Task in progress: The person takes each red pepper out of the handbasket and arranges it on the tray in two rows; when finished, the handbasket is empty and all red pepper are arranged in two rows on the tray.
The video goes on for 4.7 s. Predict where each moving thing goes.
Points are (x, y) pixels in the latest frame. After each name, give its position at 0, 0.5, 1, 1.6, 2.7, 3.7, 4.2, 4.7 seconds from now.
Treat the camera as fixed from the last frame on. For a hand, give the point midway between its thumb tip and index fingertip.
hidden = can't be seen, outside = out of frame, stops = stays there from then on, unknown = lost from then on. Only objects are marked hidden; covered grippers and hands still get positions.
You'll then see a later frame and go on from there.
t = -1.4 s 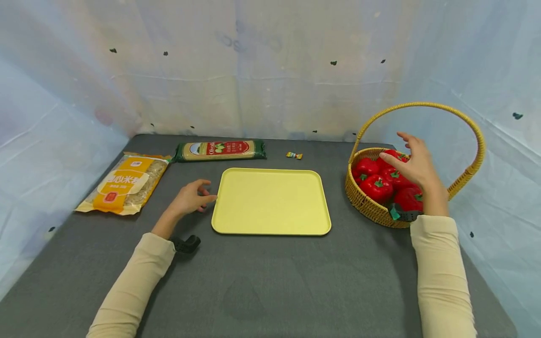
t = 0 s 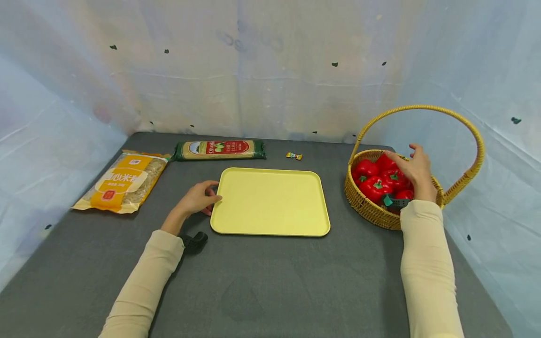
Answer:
red bell pepper: (388, 161) (388, 161) (390, 163) (390, 163) (395, 152) (355, 156) (308, 158) (277, 159)
right hand: (399, 147) (401, 152) (398, 158) (396, 159) (403, 142) (357, 146) (311, 149) (277, 153)

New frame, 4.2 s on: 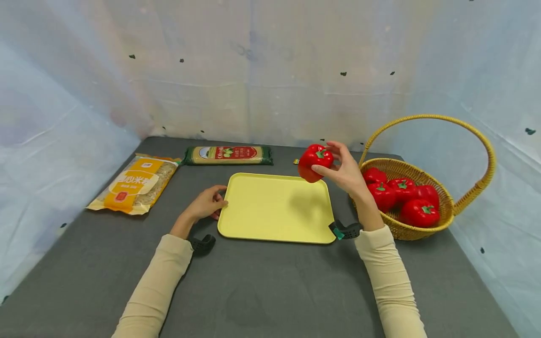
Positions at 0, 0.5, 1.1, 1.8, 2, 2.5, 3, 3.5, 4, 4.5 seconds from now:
red bell pepper: (315, 163) (285, 165) (263, 168) (249, 172) stops
right hand: (319, 155) (284, 159) (262, 162) (249, 166) (249, 166) (250, 169) (247, 168) (247, 168) (253, 165) (273, 163)

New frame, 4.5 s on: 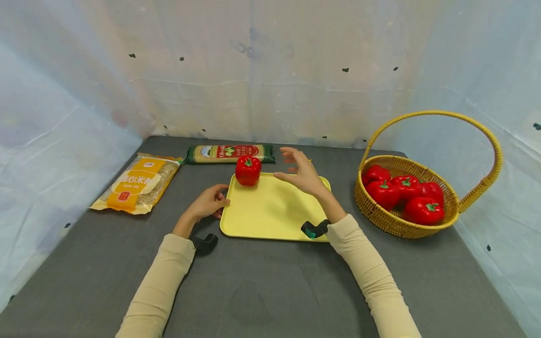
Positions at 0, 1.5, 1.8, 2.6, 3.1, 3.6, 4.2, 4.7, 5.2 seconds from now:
red bell pepper: (375, 176) (375, 176) (375, 176) (377, 176) (376, 176) (377, 174) (386, 164) (396, 152) (378, 157)
right hand: (274, 162) (378, 154) (374, 157) (370, 170) (371, 170) (375, 163) (385, 160) (399, 146) (380, 152)

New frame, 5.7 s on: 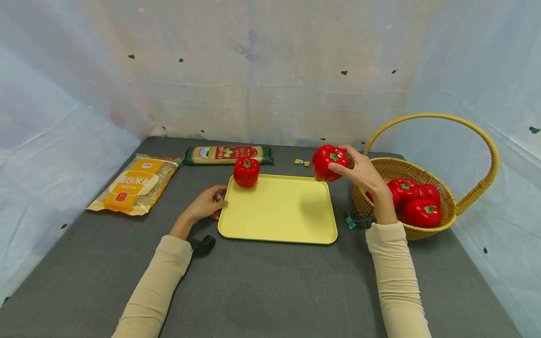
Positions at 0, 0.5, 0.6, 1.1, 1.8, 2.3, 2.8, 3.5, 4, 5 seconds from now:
red bell pepper: (330, 163) (297, 167) (294, 168) (283, 174) stops
right hand: (330, 158) (295, 161) (292, 162) (282, 167) (280, 168) (280, 171) (281, 173) (285, 168) (304, 167) (386, 162)

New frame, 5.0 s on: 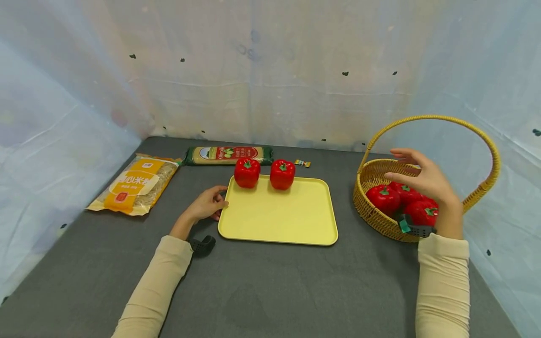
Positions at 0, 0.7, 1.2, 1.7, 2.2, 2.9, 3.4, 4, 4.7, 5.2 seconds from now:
red bell pepper: (404, 192) (404, 192) (404, 192) (404, 190) (406, 188) (414, 170) (383, 163) (336, 163) (319, 173) (319, 178)
right hand: (387, 163) (406, 173) (403, 181) (402, 186) (403, 185) (419, 163) (388, 156) (338, 154) (317, 165) (315, 171)

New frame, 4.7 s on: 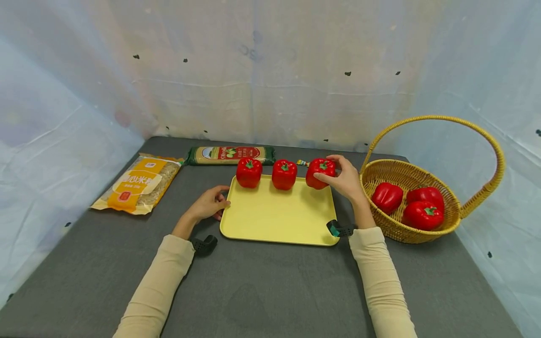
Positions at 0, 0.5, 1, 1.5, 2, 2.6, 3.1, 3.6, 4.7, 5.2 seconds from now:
right hand: (319, 165) (317, 171) (316, 171) (315, 173) (316, 173) (321, 165) (352, 162) (386, 160) (382, 174) (379, 183)

